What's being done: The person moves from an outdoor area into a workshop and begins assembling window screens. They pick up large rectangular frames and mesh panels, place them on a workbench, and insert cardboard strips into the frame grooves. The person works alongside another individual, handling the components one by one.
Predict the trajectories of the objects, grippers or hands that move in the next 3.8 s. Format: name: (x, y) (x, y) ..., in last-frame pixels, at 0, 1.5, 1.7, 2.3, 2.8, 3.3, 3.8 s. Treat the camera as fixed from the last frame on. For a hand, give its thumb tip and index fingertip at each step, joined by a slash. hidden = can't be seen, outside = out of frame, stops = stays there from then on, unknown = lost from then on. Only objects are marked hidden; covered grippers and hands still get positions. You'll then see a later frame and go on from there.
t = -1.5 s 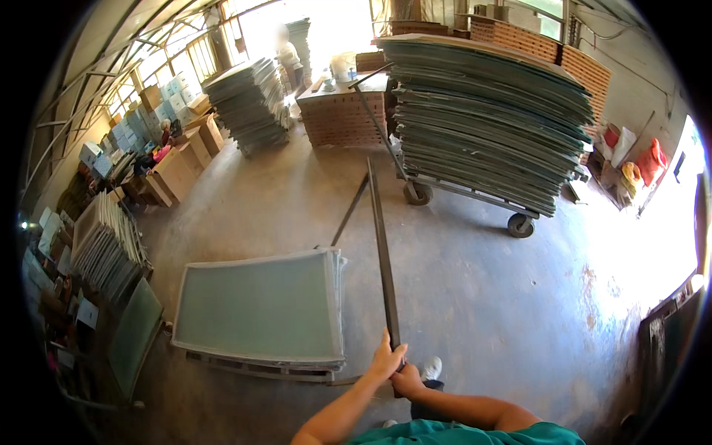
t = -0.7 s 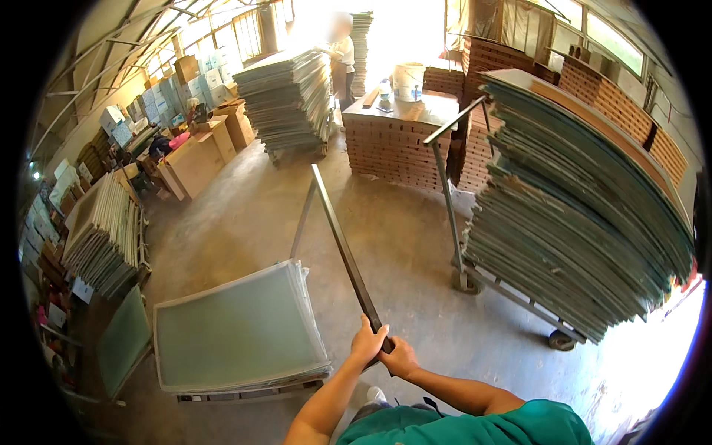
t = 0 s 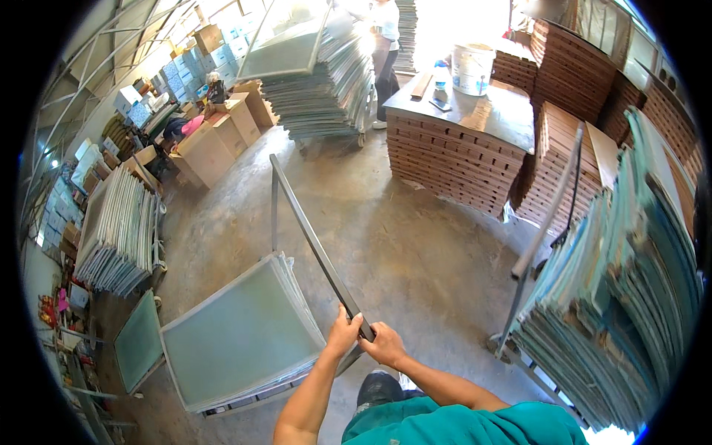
metal cart loaded with screens: (245, 339) (312, 290) (303, 286) (291, 282) (275, 283) (292, 287) (286, 262)
left hand: (361, 316)/(342, 306) (335, 430)/(333, 438) outside outside (161, 409)/(165, 412) (126, 299)/(126, 297) (140, 233)/(141, 232)
right hand: (360, 339)/(371, 334) (440, 163)/(446, 161) (348, 270)/(354, 261) (243, 349)/(247, 344) (181, 331)/(185, 329) (193, 335)/(199, 338) (177, 234)/(182, 235)

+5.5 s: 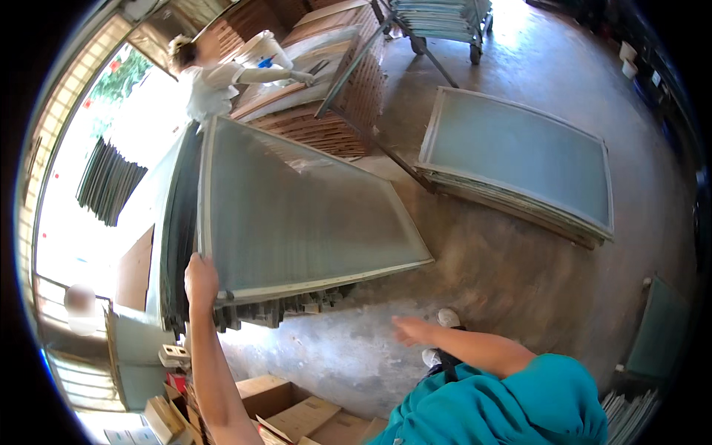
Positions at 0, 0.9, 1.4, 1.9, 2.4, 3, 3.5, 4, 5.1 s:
yellow-framed mesh screen: (303, 214) (296, 253) (332, 236) (410, 176) (500, 177) (520, 158) (497, 158) stops
left hand: (208, 256)/(202, 262) (172, 425)/(164, 412) unknown
right hand: (401, 321)/(401, 329) (360, 380)/(342, 384) (347, 374)/(328, 380) (416, 338)/(389, 345) (521, 253)/(509, 257) (519, 185)/(511, 189) (481, 183)/(479, 187) (494, 209)/(494, 211) (418, 221)/(418, 226)

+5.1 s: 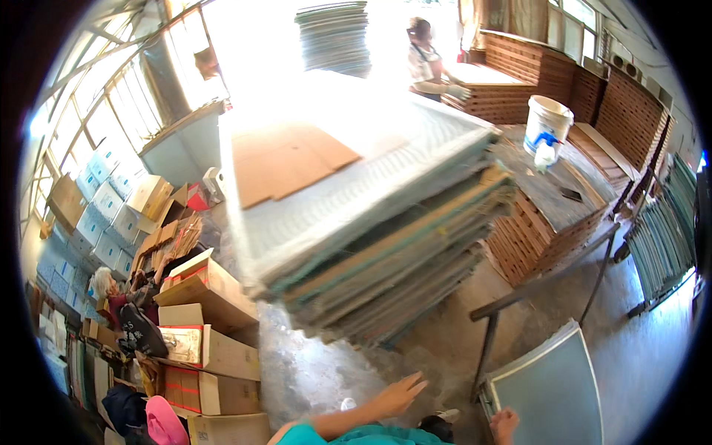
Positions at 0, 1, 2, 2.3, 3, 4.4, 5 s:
bunch of corrugated cardboard strips: (273, 167) (273, 167) (264, 140) (265, 142) (253, 145) (260, 142) (251, 135)
corrugated cardboard strip: (298, 158) (276, 138) (279, 129) (276, 129) (290, 114) (266, 142) (256, 135)
corrugated cardboard strip: (325, 147) (325, 147) (325, 147) (325, 147) (325, 147) (325, 147) (287, 132)
left hand: (411, 396)/(423, 379) (187, 254)/(186, 246) (233, 140)/(252, 113) (241, 138)/(259, 122) (260, 105)/(259, 101) (237, 135)/(258, 116) (240, 113)/(251, 102)
right hand: (505, 410)/(501, 414) (296, 152)/(313, 141) (254, 170)/(278, 153) (256, 170)/(282, 140) (274, 129)/(289, 118) (263, 158)/(292, 138) (279, 152)/(301, 126)

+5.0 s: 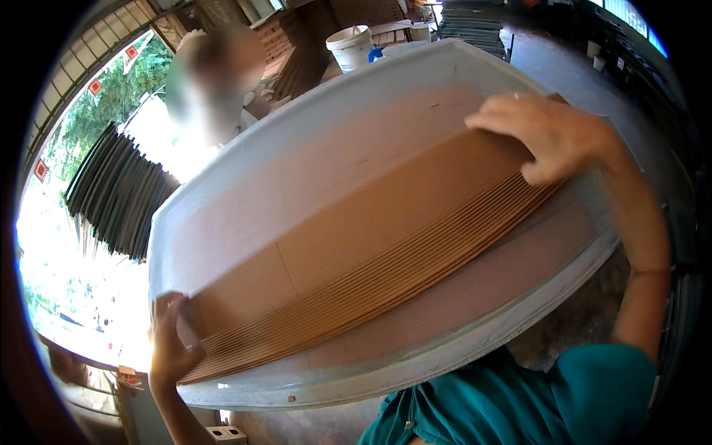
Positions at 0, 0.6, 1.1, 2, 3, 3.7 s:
pale-framed mesh screen: (378, 228) (378, 228) (378, 228) (414, 205) (517, 222) (654, 168)
bunch of corrugated cardboard strips: (373, 284) (356, 217) (301, 134) (301, 134) hidden hidden
corrugated cardboard strip: (369, 275) (357, 215) (301, 133) (301, 133) hidden hidden
corrugated cardboard strip: (350, 228) (354, 214) (301, 132) (301, 132) hidden hidden
left hand: (199, 342)/(190, 302) (231, 317)/(209, 265) (201, 267)/(184, 239) (286, 424)/(263, 404) (360, 408)/(304, 378) unknown
right hand: (525, 168)/(477, 125) (472, 173)/(422, 133) (413, 115)/(408, 111) (592, 139)/(597, 136) (671, 231)/(662, 237) (625, 345)/(616, 343)

